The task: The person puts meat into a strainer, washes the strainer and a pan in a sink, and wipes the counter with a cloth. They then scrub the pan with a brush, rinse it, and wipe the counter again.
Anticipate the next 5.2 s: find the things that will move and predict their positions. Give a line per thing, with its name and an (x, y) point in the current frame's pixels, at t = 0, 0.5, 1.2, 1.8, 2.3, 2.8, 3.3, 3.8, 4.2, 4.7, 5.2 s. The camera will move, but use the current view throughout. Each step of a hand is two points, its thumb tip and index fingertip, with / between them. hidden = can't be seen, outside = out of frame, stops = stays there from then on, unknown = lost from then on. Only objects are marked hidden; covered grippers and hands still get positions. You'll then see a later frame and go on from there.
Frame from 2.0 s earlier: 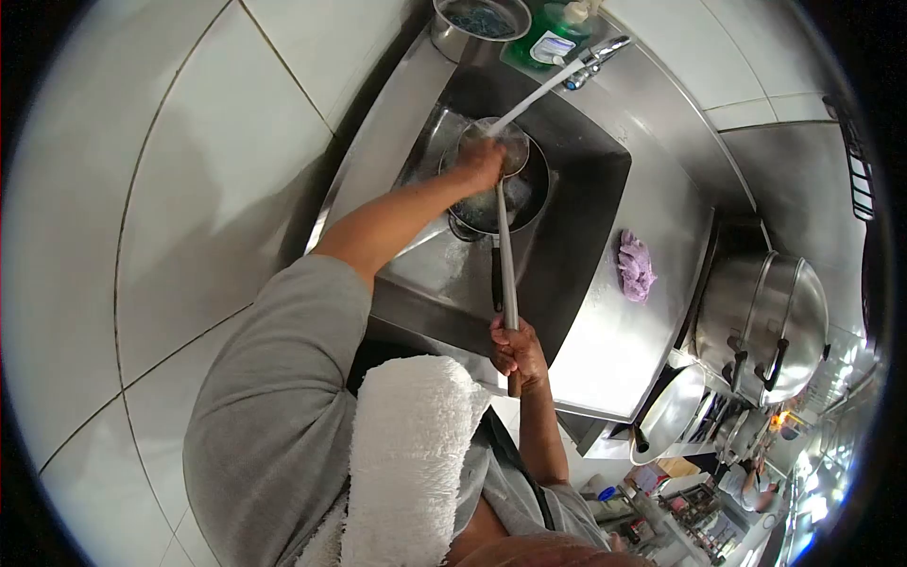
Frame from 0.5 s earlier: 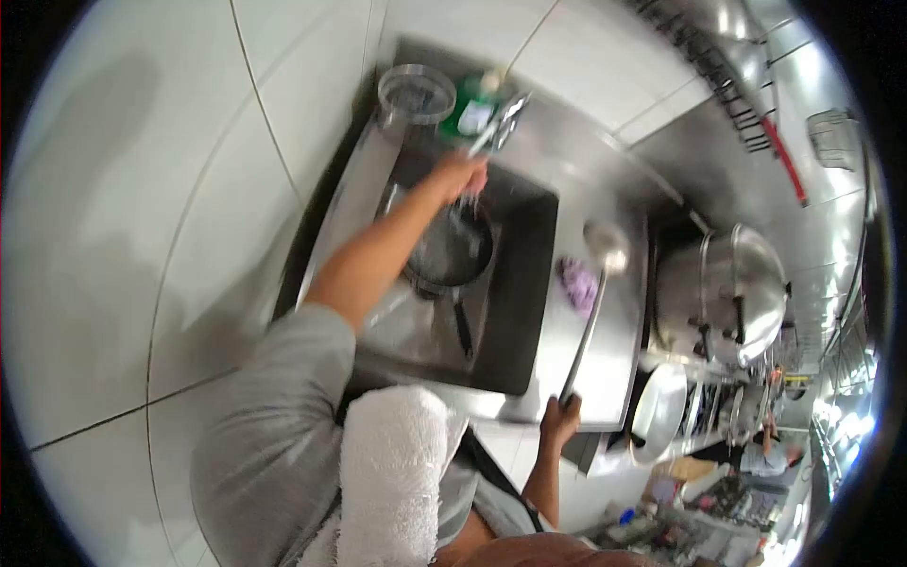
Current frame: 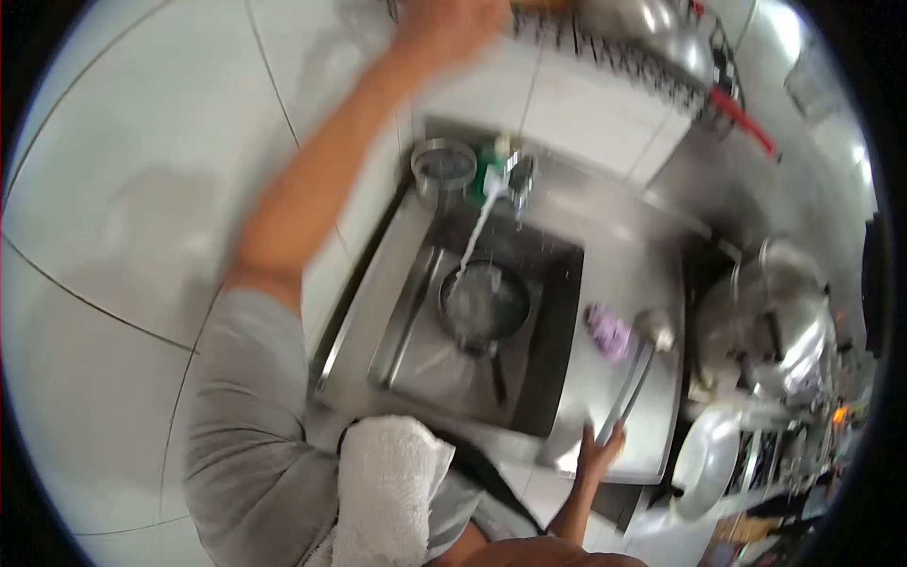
red and black frying pan: (483, 303) (492, 302) (497, 303) (500, 294) (498, 294) (494, 291) (488, 292) (483, 290) stops
bamboo wok brush: hidden hidden (473, 305) (477, 301) (488, 289) (491, 323) (476, 271) (481, 324) (492, 313) (488, 284) (464, 321)
left hand: (511, 10)/outside outside (455, 315)/(445, 323) (465, 317)/(462, 306) (475, 313)/(471, 299) (477, 332)/(475, 320) (466, 291)/(465, 278) (465, 326)/(469, 313) (481, 327)/(484, 310) (476, 303)/(473, 291) (453, 320)/(461, 312)
right hand: (589, 428)/(621, 420) (481, 385)/(488, 388) (470, 367)/(476, 379) (498, 367)/(500, 381) (496, 367)/(498, 380) (496, 364)/(499, 378) (493, 366)/(496, 378) stops

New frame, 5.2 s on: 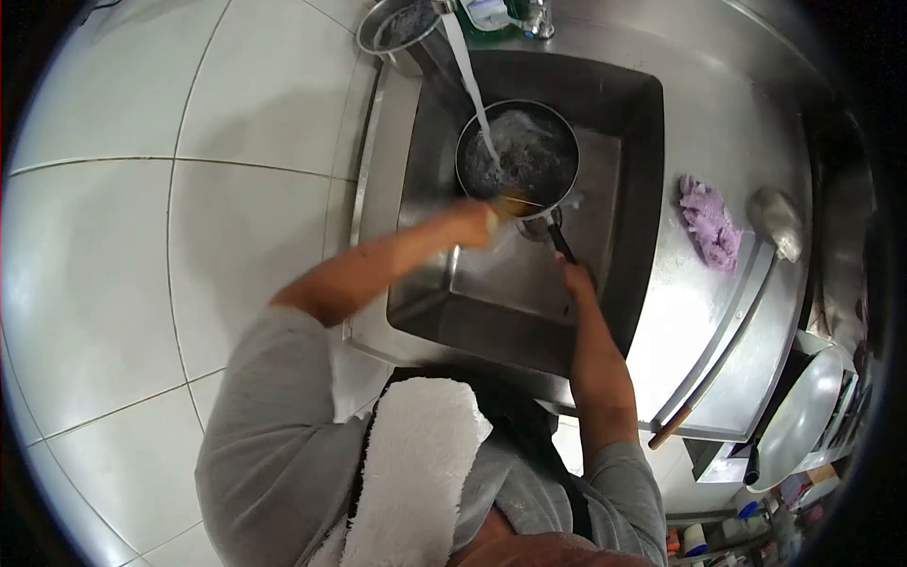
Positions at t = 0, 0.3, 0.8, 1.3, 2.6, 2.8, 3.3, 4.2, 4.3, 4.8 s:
red and black frying pan: (517, 160) (517, 159) (519, 159) (517, 159) (367, 196) (367, 196) (412, 181) (493, 208) (515, 210) (579, 172)
bamboo wok brush: (505, 210) (528, 210) (488, 139) (524, 208) (425, 252) (429, 253) (483, 233) (421, 239) (411, 236) (321, 248)
left hand: (487, 213)/(500, 196) (491, 216)/(495, 198) (475, 190)/(484, 168) (512, 229)/(520, 195) (367, 340)/(355, 287) (370, 339)/(359, 287) (439, 298)/(429, 254) (379, 313)/(370, 272) (368, 320)/(357, 275) (305, 372)/(277, 302)
right hand: (556, 253)/(568, 266) (557, 254)/(570, 264) (557, 252)/(567, 263) (557, 253)/(569, 264) (494, 16)/(484, 28) (529, 14)/(513, 20) (579, 19)/(560, 20) (534, 297)/(539, 308) (548, 327)/(554, 336) (569, 372)/(577, 367)

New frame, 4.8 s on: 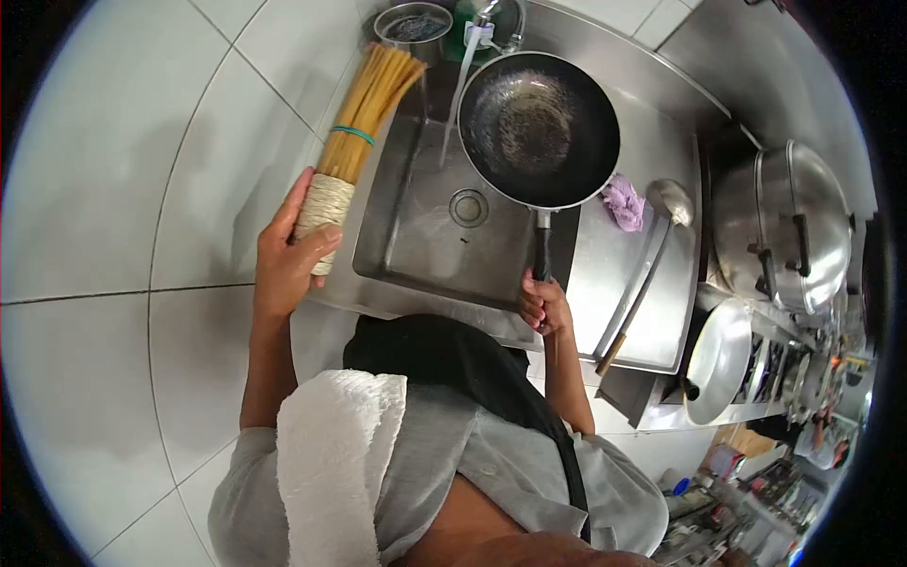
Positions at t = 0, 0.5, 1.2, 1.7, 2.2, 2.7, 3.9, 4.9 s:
long metal ladle with wooden handle: (653, 269) (653, 269) (653, 269) (653, 269) (653, 269) (653, 269) (688, 315) (750, 386)
red and black frying pan: (539, 132) (503, 122) (491, 142) (518, 150) (579, 173) (654, 211) (764, 394) (761, 370)
bamboo wok brush: (349, 149) (339, 149) (422, 119) (348, 2) hidden hidden hidden hidden
left hand: (336, 231)/(313, 173) (330, 258)/(296, 183) (418, 164)/(422, 139) (257, 117)/(269, 43) unknown
right hand: (528, 282)/(532, 281) (503, 277)/(503, 270) (494, 283)/(499, 279) (526, 288)/(529, 284) unknown

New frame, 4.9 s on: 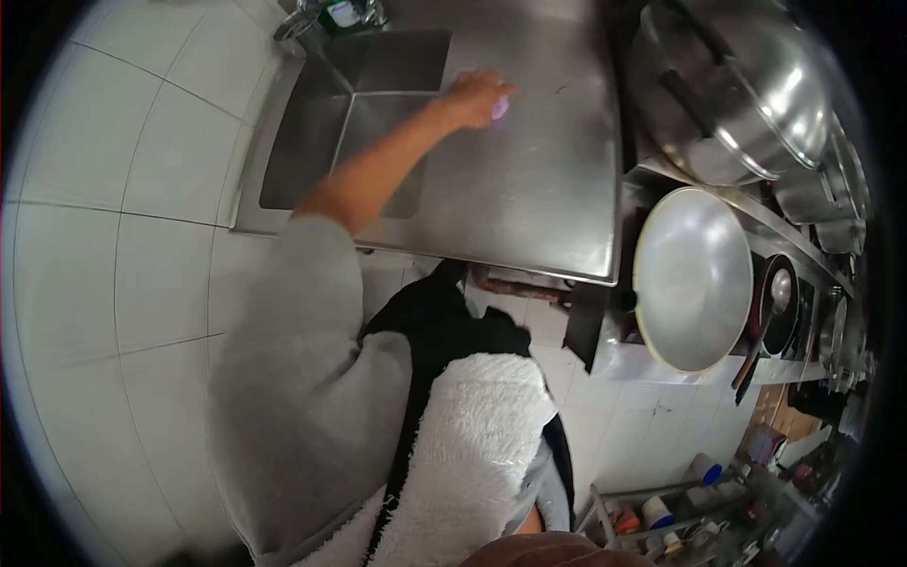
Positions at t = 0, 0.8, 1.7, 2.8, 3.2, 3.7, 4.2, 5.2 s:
purple cloth: (493, 102) (524, 187) (455, 66) (426, 29) (507, 26) (551, 191) (462, 207) (349, 86)
left hand: (497, 100)/(522, 90) (529, 168)/(539, 172) (462, 37)/(470, 32) outside/(409, 1) (524, 29)/(532, 24) (559, 210)/(571, 209) (456, 221)/(469, 214) (332, 55)/(335, 58)
right hand: (543, 422)/(538, 423) (475, 384)/(472, 387) (486, 375)/(482, 374) (498, 347)/(493, 350) (470, 362)/(467, 364) (464, 378)/(466, 378) (498, 281)/(491, 287) (308, 43)/(322, 38)

